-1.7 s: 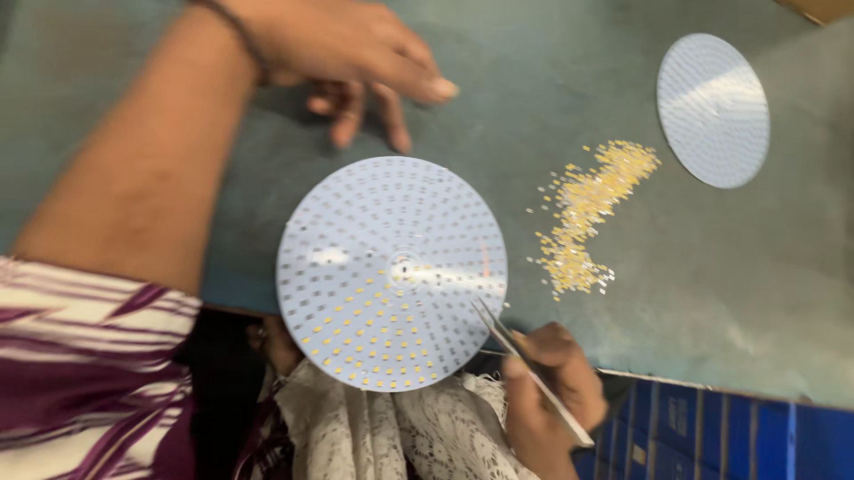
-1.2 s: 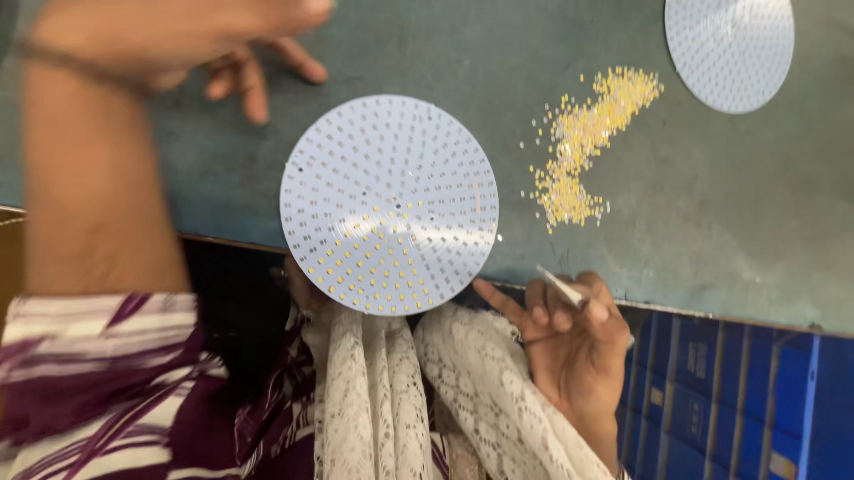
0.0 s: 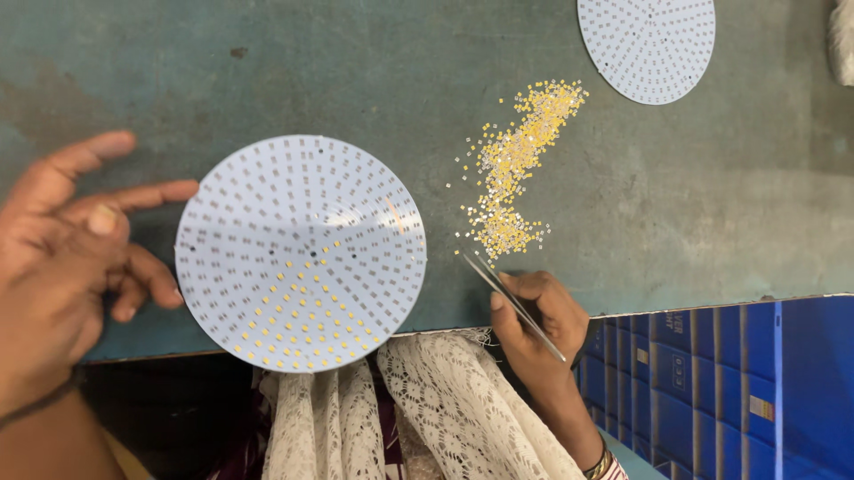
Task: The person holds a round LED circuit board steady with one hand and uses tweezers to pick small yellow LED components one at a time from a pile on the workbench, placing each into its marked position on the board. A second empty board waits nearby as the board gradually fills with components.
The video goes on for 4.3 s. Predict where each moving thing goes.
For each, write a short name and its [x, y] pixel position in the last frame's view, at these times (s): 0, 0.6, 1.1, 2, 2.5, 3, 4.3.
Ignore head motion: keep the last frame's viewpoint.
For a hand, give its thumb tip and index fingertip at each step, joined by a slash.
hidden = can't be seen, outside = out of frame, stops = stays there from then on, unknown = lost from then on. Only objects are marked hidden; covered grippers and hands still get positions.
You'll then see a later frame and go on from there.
metal tweezers: [514, 305] [509, 301] [486, 286] [434, 247] [535, 249] [515, 232] [501, 254]
round circuit board partly filled with LEDs: [302, 253] [314, 253] [320, 240] [324, 231] [320, 239] [317, 241] [324, 235]
small yellow LED: [456, 252] [456, 252] [435, 257] [398, 240] hidden hidden hidden
left hand: [111, 201]/[119, 140] [108, 202]/[90, 163] [188, 185]/[128, 115] [247, 199]/[206, 112] [261, 222]/[229, 121] [268, 228]/[233, 127] [271, 222]/[234, 119]
right hand: [497, 292]/[510, 291] [487, 285]/[503, 288] [463, 277]/[476, 276] [407, 253]/[416, 238] [507, 225]/[519, 228] [492, 221]/[504, 211] [473, 242]/[489, 241]

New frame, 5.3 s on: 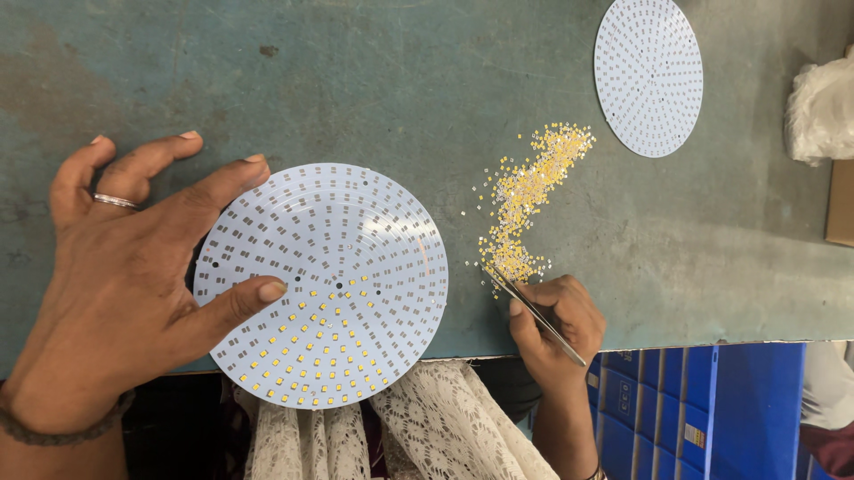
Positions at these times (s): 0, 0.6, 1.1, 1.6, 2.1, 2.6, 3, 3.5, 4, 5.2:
metal tweezers: [536, 315] [468, 291] [464, 282] [549, 263] [537, 262] [536, 256] [503, 276] [474, 270] [475, 268] [532, 286]
round circuit board partly filled with LEDs: [320, 285] [316, 279] [318, 273] [320, 271] [323, 272] [322, 268] [325, 264] [320, 262] stops
small yellow LED: hidden hidden hidden hidden hidden [483, 209] [427, 259] [392, 263] [393, 261] hidden
left hand: [288, 288]/[254, 175] [297, 272]/[261, 151] [302, 268]/[262, 147] [286, 267]/[257, 150] [288, 268]/[257, 160] [286, 266]/[259, 151] [297, 258]/[263, 147] [301, 253]/[266, 136] [302, 250]/[265, 135] [291, 252]/[260, 151]
right hand: [514, 297]/[524, 295] [441, 297]/[449, 281] [441, 292]/[443, 272] [527, 241]/[535, 239] [517, 240]/[527, 236] [517, 240]/[527, 234] [478, 275]/[485, 262] [451, 281]/[456, 265] [450, 278]/[454, 261] [507, 271]/[520, 267]

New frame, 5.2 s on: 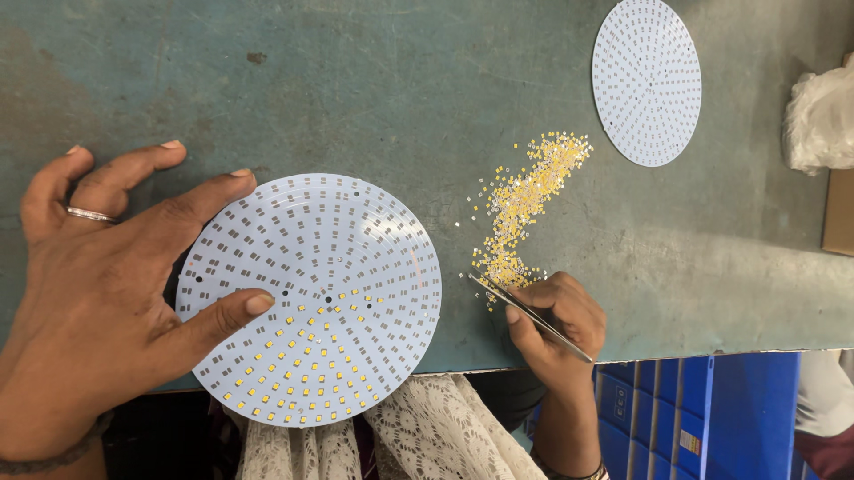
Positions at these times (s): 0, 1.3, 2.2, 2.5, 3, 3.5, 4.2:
metal tweezers: [532, 317] [477, 293] [475, 294] [480, 293] [480, 293] [479, 291] [457, 293]
small yellow LED: [471, 276] [393, 285] [394, 285] [395, 283] [396, 282] [396, 281] hidden
left hand: [274, 299]/[242, 186] [286, 289]/[251, 177] [289, 289]/[255, 172] [287, 282]/[250, 164] stops
right hand: [506, 301]/[520, 296] [453, 304]/[454, 286] [453, 304]/[455, 287] [453, 297]/[462, 282] [451, 300]/[456, 288] [451, 299]/[457, 285] [431, 299]/[437, 283]

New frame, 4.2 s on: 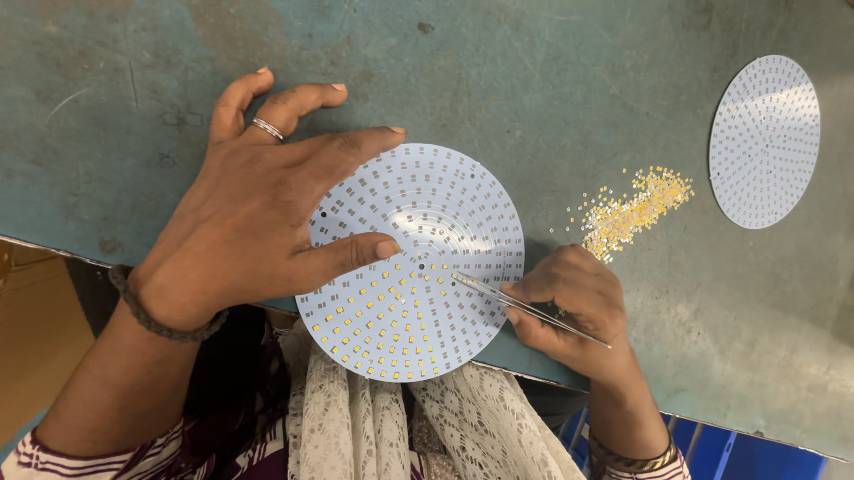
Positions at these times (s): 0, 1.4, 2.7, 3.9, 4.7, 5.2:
metal tweezers: [532, 311] [577, 344] [467, 335] [535, 323] [557, 338] [517, 337]
small yellow LED: hidden [521, 273] [521, 273] hidden [509, 279] [447, 293]
left hand: [397, 251]/[393, 137] [380, 256]/[377, 150] [397, 240]/[392, 137] [385, 240]/[381, 138] [379, 255]/[373, 155] [386, 247]/[381, 146]
right hand: [503, 309]/[514, 295] [558, 318]/[569, 317] [450, 314]/[469, 320] [506, 299]/[520, 299] [533, 324]/[550, 320] [490, 330]/[505, 321]

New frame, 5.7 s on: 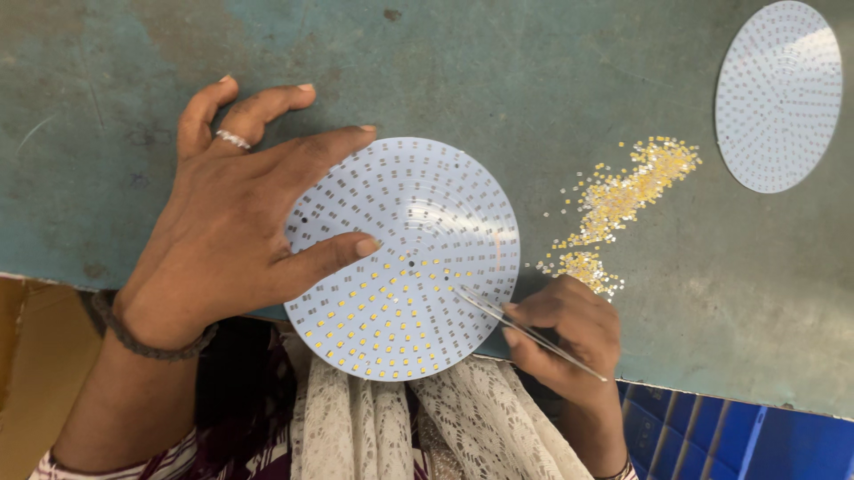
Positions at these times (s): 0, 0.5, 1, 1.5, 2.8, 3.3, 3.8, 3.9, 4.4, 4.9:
metal tweezers: [531, 335] [601, 329] [557, 343] [537, 330] [597, 325] [583, 315] [586, 325] [584, 327] [588, 326] [562, 327]
small yellow LED: hidden hidden [492, 291] [464, 287] stops
small yellow LED: hidden hidden hidden hidden hidden hidden hidden hidden [529, 268] [489, 287]
left hand: [378, 248]/[364, 140] [364, 252]/[352, 146] [369, 249]/[358, 144] [376, 248]/[364, 139] [363, 253]/[350, 149] [364, 254]/[349, 151] [368, 252]/[356, 151] [369, 252]/[357, 152] [368, 254]/[352, 149] [373, 250]/[362, 148]
right hand: [508, 321]/[527, 315] [577, 303]/[588, 303] [532, 326]/[549, 324] [508, 323]/[524, 316] [579, 298]/[588, 297] [564, 298]/[579, 295] [563, 304]/[577, 300] [562, 306]/[576, 303] [566, 305]/[578, 299] [535, 317]/[551, 309]

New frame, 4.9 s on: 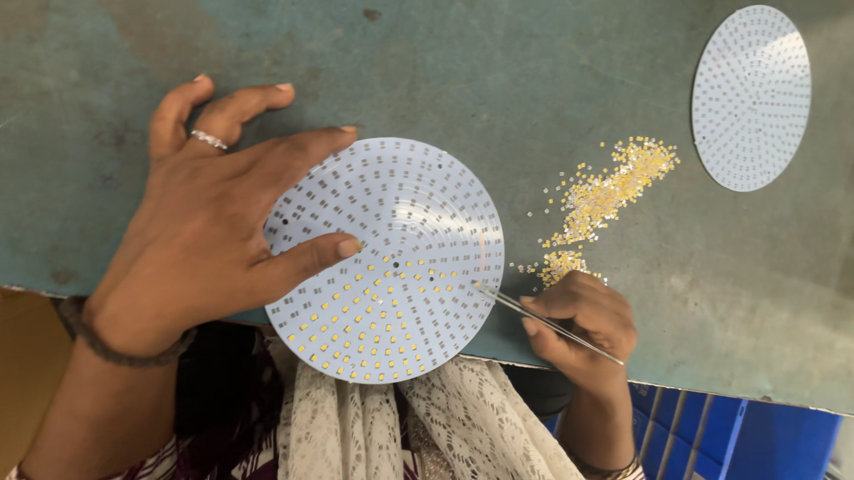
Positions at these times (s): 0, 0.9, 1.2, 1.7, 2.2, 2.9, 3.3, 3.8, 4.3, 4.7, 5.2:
metal tweezers: [550, 324] [614, 323] [595, 363] [549, 359] [560, 357] [557, 336] [575, 333] [574, 336] [551, 347] [540, 342] [541, 338]
small yellow LED: hidden hidden [494, 297] [494, 297] [496, 304] [475, 301] [475, 301] [475, 301] hidden hidden hidden
small yellow LED: hidden hidden hidden hidden hidden hidden hidden [505, 297] [476, 307] [466, 304] [465, 302]
left hand: [357, 248]/[345, 143] [345, 255]/[328, 147] [341, 256]/[322, 150] [356, 263]/[338, 162] stops
right hand: [523, 314]/[539, 306] [595, 304]/[604, 306] [568, 338]/[579, 341] [527, 342]/[547, 342] [532, 345]/[546, 342] [536, 331]/[549, 323] [550, 326]/[563, 320] [550, 329]/[564, 322] [524, 335]/[541, 334] [515, 338]/[531, 332] [516, 336]/[531, 327]

